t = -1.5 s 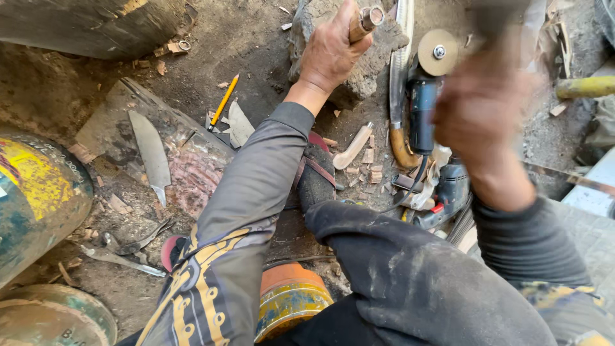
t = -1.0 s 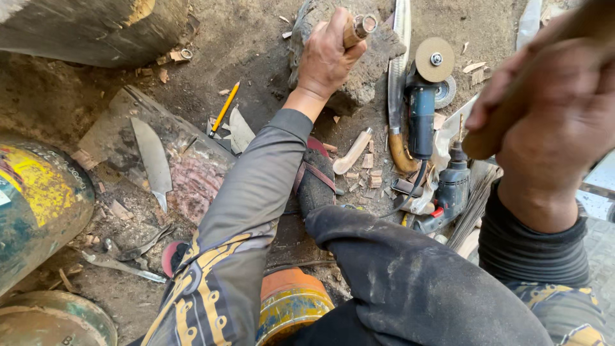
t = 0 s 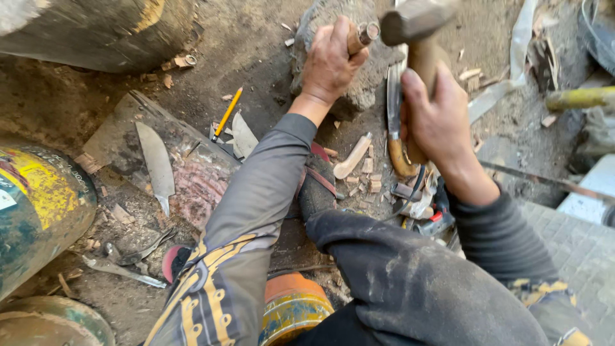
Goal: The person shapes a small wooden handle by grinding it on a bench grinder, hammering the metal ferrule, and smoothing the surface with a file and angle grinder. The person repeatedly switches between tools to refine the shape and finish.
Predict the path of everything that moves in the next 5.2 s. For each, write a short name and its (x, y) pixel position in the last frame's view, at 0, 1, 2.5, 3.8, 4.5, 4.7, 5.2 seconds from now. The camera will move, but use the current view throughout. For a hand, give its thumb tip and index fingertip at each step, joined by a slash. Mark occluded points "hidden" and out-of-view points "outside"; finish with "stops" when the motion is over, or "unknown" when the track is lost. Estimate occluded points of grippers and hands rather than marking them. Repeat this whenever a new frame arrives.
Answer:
wooden handle with metal ferrule: (358, 38) (331, 98) outside outside outside outside outside
hammer with wooden shaft: (421, 62) (390, 74) outside stops
left hand: (366, 42)/(348, 32) (352, 115)/(338, 77) unknown
right hand: (408, 72)/(412, 78) (377, 91)/(398, 94) outside outside outside outside outside

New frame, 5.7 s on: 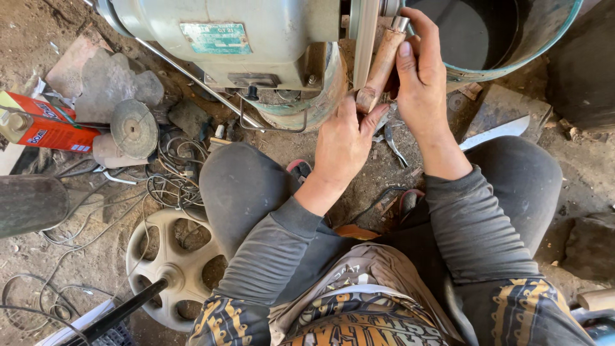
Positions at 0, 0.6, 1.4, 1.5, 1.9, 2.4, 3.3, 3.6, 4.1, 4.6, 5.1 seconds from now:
wooden handle with metal ferrule: (381, 65) (378, 69) (378, 64) (379, 63) (380, 71) (377, 81) (386, 64) (380, 81) (395, 88) (391, 83) (388, 65)
left hand: (385, 109)/(359, 103) (382, 106)/(359, 113) (380, 102)/(357, 112) (380, 102)/(359, 110) (379, 105)/(368, 114) (359, 105)/(371, 114) (383, 96)/(385, 104) (377, 113)/(379, 122) (383, 121)/(388, 119) (396, 125)/(399, 130) (391, 100)/(403, 114)
right hand: (404, 43)/(406, 18) (393, 45)/(400, 18) (395, 39)/(403, 17) (396, 35)/(404, 15) (391, 44)/(400, 22) (396, 51)/(399, 29) (405, 32)/(409, 11) (396, 54)/(402, 30) (412, 58)/(413, 40) (405, 48)/(405, 32) (405, 24)/(398, 14)

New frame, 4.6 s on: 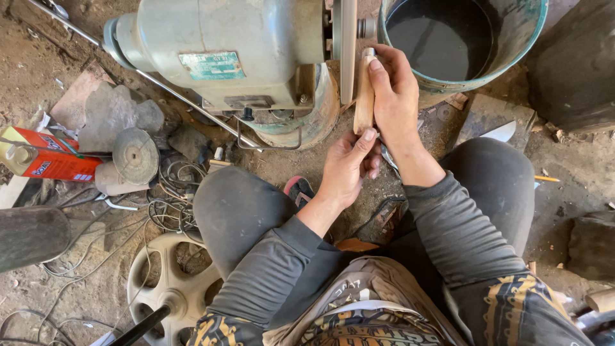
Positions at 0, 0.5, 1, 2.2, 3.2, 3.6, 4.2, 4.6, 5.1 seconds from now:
wooden handle with metal ferrule: (364, 92) (361, 76) (358, 76) (361, 90) (393, 97) (377, 79) (368, 103) (365, 137) (415, 172)
left hand: (371, 132)/(375, 137) (365, 109)/(377, 122) (363, 106)/(375, 119) (368, 131)/(380, 145) (384, 138)/(391, 132) (379, 119)/(385, 134) (370, 132)/(380, 140) (368, 171)/(377, 181) (403, 207)/(389, 181)
right hand: (375, 59)/(374, 44) (374, 37)/(367, 27) (377, 36)/(368, 22) (370, 52)/(371, 41) (414, 76)/(423, 49) (396, 51)/(391, 34) (381, 68)/(385, 48) (375, 117)/(381, 91) (447, 163)/(450, 128)

